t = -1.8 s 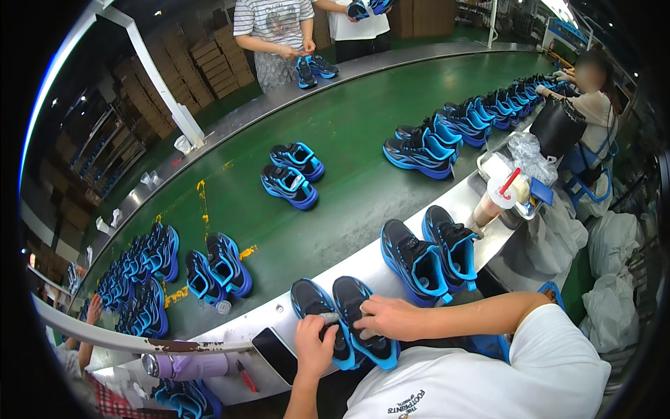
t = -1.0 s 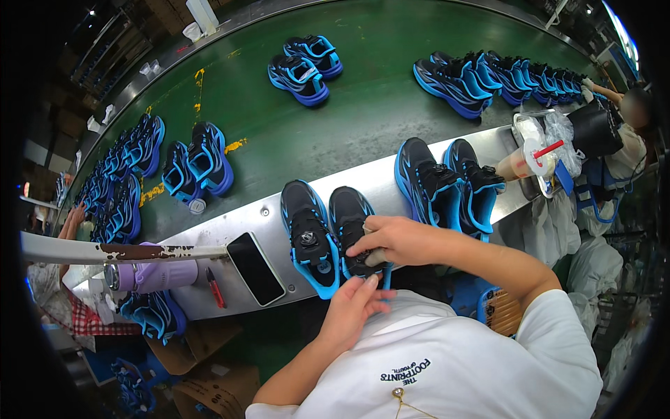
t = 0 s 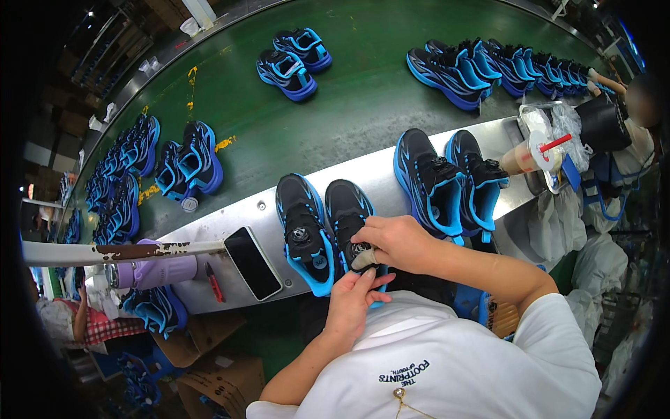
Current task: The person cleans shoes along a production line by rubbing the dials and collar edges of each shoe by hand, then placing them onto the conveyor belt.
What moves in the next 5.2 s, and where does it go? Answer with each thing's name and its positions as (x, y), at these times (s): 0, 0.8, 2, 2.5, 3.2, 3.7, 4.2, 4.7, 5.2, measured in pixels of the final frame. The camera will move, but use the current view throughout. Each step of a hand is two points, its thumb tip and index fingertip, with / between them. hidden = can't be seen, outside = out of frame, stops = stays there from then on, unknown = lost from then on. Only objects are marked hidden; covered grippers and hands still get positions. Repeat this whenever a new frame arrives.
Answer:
black and blue sneaker: (304, 233) (304, 233) (330, 238) (325, 221) (334, 216) (342, 219) (354, 219) (356, 216) (361, 213)
black and blue sneaker: (353, 233) (365, 220) stops
left hand: (371, 269)/(381, 268) (355, 284)/(359, 282) (331, 247)/(331, 221) (341, 247)/(351, 247) (357, 245)/(366, 247) (361, 243)/(372, 244) (367, 252)/(374, 254) (366, 230)/(349, 217) (362, 260)/(374, 262)
right hand: (369, 255)/(353, 240) (365, 236)/(361, 216) (293, 200)/(290, 178) (338, 226)/(309, 222) (354, 236)/(311, 234) (354, 232)/(310, 224) (349, 203)/(324, 192) (347, 200)/(333, 181) (377, 227)/(349, 221)

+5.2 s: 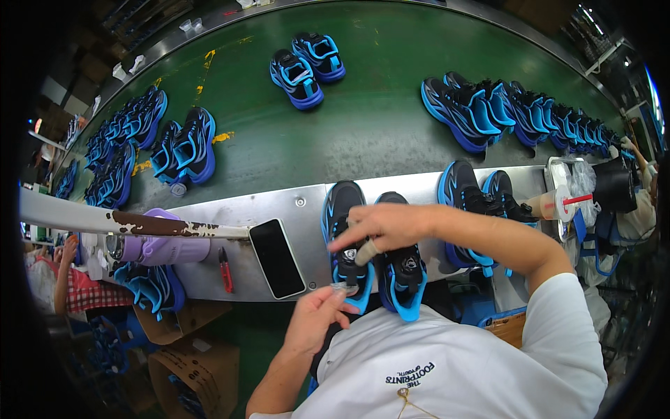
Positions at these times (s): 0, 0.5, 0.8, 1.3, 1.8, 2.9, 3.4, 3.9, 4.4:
black and blue sneaker: (349, 243) (354, 240) (359, 232) (272, 141) (236, 134) stops
black and blue sneaker: (400, 260) (400, 260) (400, 260) (328, 155) (273, 116) stops
black and blue sneaker: (457, 115) (457, 115) (457, 115) (457, 115) (450, 115) (377, 247) (388, 244) (385, 244) (383, 240)
black and blue sneaker: (481, 103) (481, 103) (481, 103) (481, 103) (476, 106) (427, 234) (437, 231) (444, 232) (438, 229)
left hand: (341, 289)/(353, 292) (354, 275)/(365, 270) (392, 307)/(386, 290) (303, 171)/(300, 173) (371, 196)/(364, 198) (383, 255)/(386, 236) (405, 281)/(406, 274) (415, 284)/(409, 270) (420, 280)/(410, 259)
right hand: (362, 260)/(334, 248) (360, 265)/(347, 250) (356, 261)/(346, 242) (469, 172)/(466, 166) (471, 143)/(474, 129) (432, 237)/(418, 214) (437, 259)/(428, 242) (429, 272)/(424, 248) (417, 266)/(415, 250)

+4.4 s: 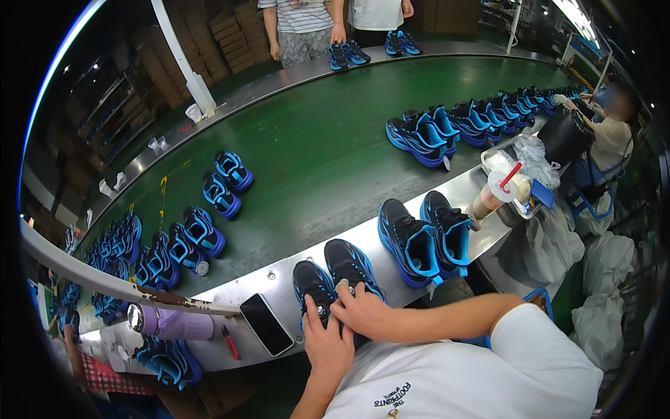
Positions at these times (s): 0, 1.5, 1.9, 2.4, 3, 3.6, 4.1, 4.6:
black and blue sneaker: (351, 281) (362, 288) (364, 291) (357, 285) (360, 280) stops
left hand: (351, 326)/(337, 311) (340, 317)/(332, 307) (340, 313)/(333, 301) (379, 312)/(387, 309) stops
right hand: (352, 315)/(342, 303) (364, 309)/(353, 296) (368, 306)/(360, 296) (374, 303)/(362, 293) (376, 298)/(363, 289) (377, 297)/(362, 289) (374, 298)/(361, 288) (369, 300)/(362, 289)

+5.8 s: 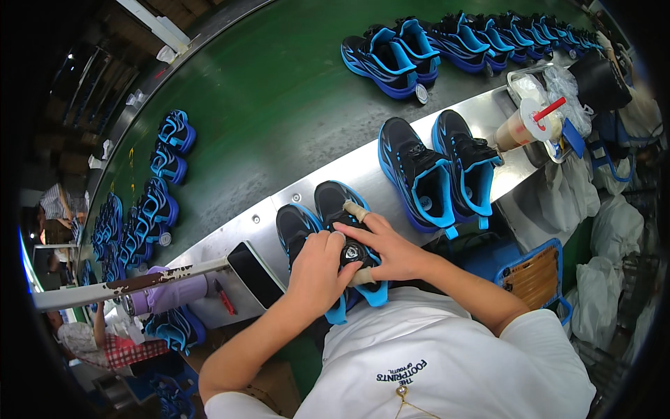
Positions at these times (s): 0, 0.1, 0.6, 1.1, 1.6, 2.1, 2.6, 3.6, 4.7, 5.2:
black and blue sneaker: (304, 251) (304, 251) (304, 251) (304, 251) (304, 251) (325, 254) (323, 244) (342, 248) (360, 247) (357, 237)
black and blue sneaker: (350, 239) (347, 243) (347, 245) (349, 237) (360, 236) (366, 236) (382, 226) (397, 187) stops
left hand: (358, 268)/(342, 249) (355, 268)/(340, 248) (360, 262)/(353, 244) (362, 260)/(351, 244) (330, 252)/(325, 236) (348, 253)/(351, 240) (370, 268)/(376, 244) (354, 256)/(339, 246) (363, 257)/(351, 241) (372, 268)/(385, 260)
right hand: (358, 277)/(339, 225) (361, 278)/(346, 221) (368, 252)/(358, 213) (375, 247)/(364, 218) (379, 239)/(372, 208) (356, 187)/(349, 173) (402, 260)/(390, 216) (388, 238)/(362, 217) (334, 215)/(318, 200) (375, 254)/(364, 240)

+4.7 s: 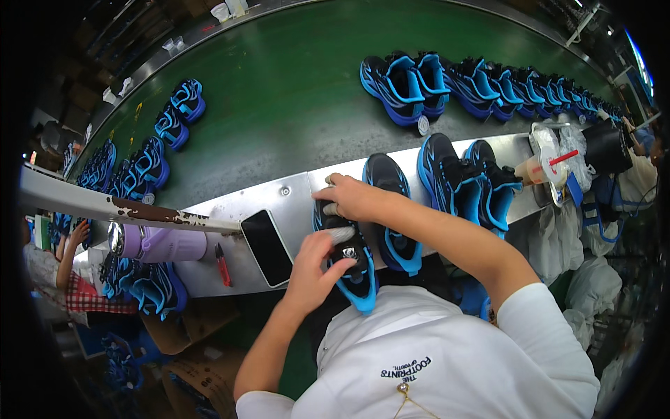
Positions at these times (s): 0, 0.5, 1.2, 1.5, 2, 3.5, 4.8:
black and blue sneaker: (345, 249) (345, 239) (353, 238) (355, 236) (357, 234) (372, 228) (250, 116)
black and blue sneaker: (392, 209) (392, 209) (392, 209) (392, 209) (392, 209) (439, 193) (292, 106)
left hand: (347, 259)/(339, 241) (352, 271)/(366, 267) (361, 270)/(376, 265) (364, 269)/(380, 264) (373, 266)/(382, 262) (424, 236)/(430, 233) (284, 146)/(281, 137)
right hand: (328, 212)/(315, 194) (359, 259)/(351, 243) (368, 260)/(357, 243) (370, 257)/(361, 245) (368, 263)/(360, 251) (426, 217)/(410, 203) (434, 188)/(430, 169)

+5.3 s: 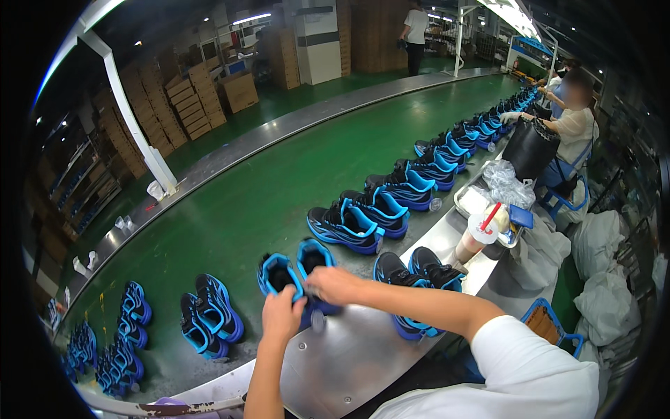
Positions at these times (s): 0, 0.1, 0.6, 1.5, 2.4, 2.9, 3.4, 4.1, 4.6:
black and blue sneaker: (282, 288) (297, 330) (315, 380) (324, 374) stops
black and blue sneaker: (317, 272) (335, 310) (338, 371) (348, 377) (347, 381) (346, 364) (346, 354) (353, 347) (358, 342)
left hand: (305, 307)/(295, 302) (319, 352)/(309, 347) (329, 383)/(313, 370) (350, 378)/(345, 367) (345, 376)/(337, 372) (383, 380)/(392, 373) (376, 369)/(384, 363) (382, 364)/(392, 364) (387, 362)/(396, 363)
right hand: (316, 294)/(310, 290) (336, 335)/(324, 330) (365, 359)/(337, 349) (372, 359)/(351, 355) (364, 365)/(355, 353) (369, 364)/(355, 358) (369, 359)/(356, 353) (377, 356)/(361, 349) (381, 358)/(364, 352)

